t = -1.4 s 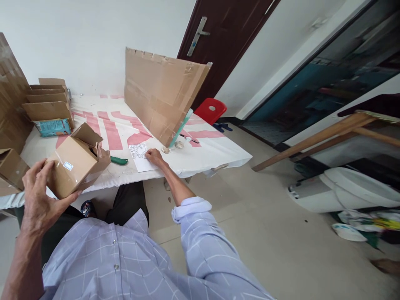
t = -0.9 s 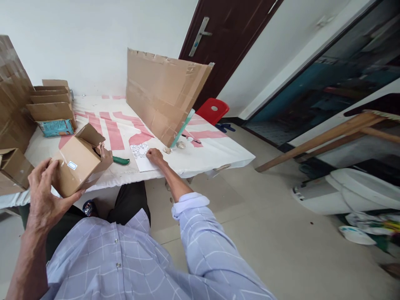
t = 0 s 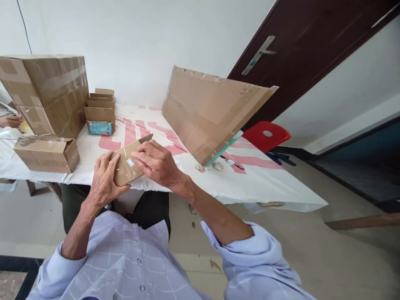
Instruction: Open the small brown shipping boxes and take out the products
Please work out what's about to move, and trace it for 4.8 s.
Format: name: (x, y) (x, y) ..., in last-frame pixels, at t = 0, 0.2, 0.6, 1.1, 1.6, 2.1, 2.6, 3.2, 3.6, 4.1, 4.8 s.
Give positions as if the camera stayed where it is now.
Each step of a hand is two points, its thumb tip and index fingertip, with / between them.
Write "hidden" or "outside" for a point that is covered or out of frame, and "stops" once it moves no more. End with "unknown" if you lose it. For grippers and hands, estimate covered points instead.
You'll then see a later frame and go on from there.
left hand: (126, 184)/(123, 155) (128, 184)/(124, 156) (127, 185)/(124, 157) (129, 185)/(127, 158) (130, 184)/(128, 156) (130, 186)/(129, 157) stops
right hand: (137, 156)/(131, 156) (132, 159)/(130, 160) (133, 160)/(133, 165) (135, 158)/(134, 164) (137, 159)/(135, 164) (138, 162)/(133, 168) (139, 161)/(135, 168) (139, 162)/(135, 169) (139, 162)/(137, 169) (135, 162)/(132, 169) (133, 164)/(134, 169)

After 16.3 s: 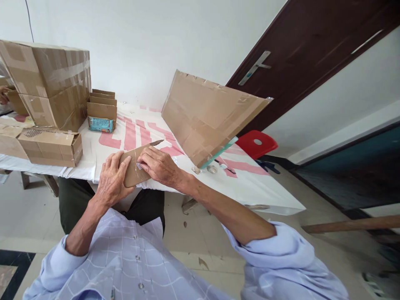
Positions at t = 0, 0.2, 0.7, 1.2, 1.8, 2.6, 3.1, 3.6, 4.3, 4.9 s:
small brown cardboard box: (136, 167) (136, 167) (137, 166) (137, 166) (139, 162) (121, 154) (113, 150) (104, 153) stops
small white sticker label: (139, 166) (140, 166) (140, 167) (141, 168) (153, 158) (180, 154) (193, 166) (182, 158) (175, 160) (174, 162)
right hand: (140, 162)/(138, 166) (140, 161)/(139, 167) (141, 162)/(141, 169) (143, 164)/(141, 171) (153, 154)/(155, 159) (183, 155)/(185, 159) (189, 164)/(190, 166) (182, 160)/(182, 161) (175, 161)/(175, 161) (173, 162)/(173, 163)

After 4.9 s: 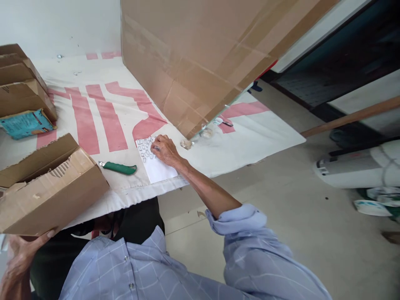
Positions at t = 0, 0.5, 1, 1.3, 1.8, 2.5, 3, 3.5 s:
small brown cardboard box: (53, 187) (61, 192) (78, 209) (77, 227) (76, 223) (79, 225) (80, 227) (86, 218)
small white sticker label: (152, 148) (135, 147) (103, 173) (100, 195) (93, 241) (96, 239) (97, 243) (99, 239)
left hand: (53, 226)/(32, 222) (60, 235)/(39, 209) (64, 248)/(44, 215) (63, 249)/(45, 216) (66, 246)/(46, 211) (65, 242)/(44, 209) (63, 240)/(43, 208) (62, 240)/(44, 208)
right hand: (151, 149)/(150, 152) (135, 157)/(132, 153) (108, 218)/(98, 173) (105, 249)/(90, 257) (101, 243)/(92, 252) (98, 232)/(94, 229) (96, 244)/(99, 243) (99, 235)/(105, 244)

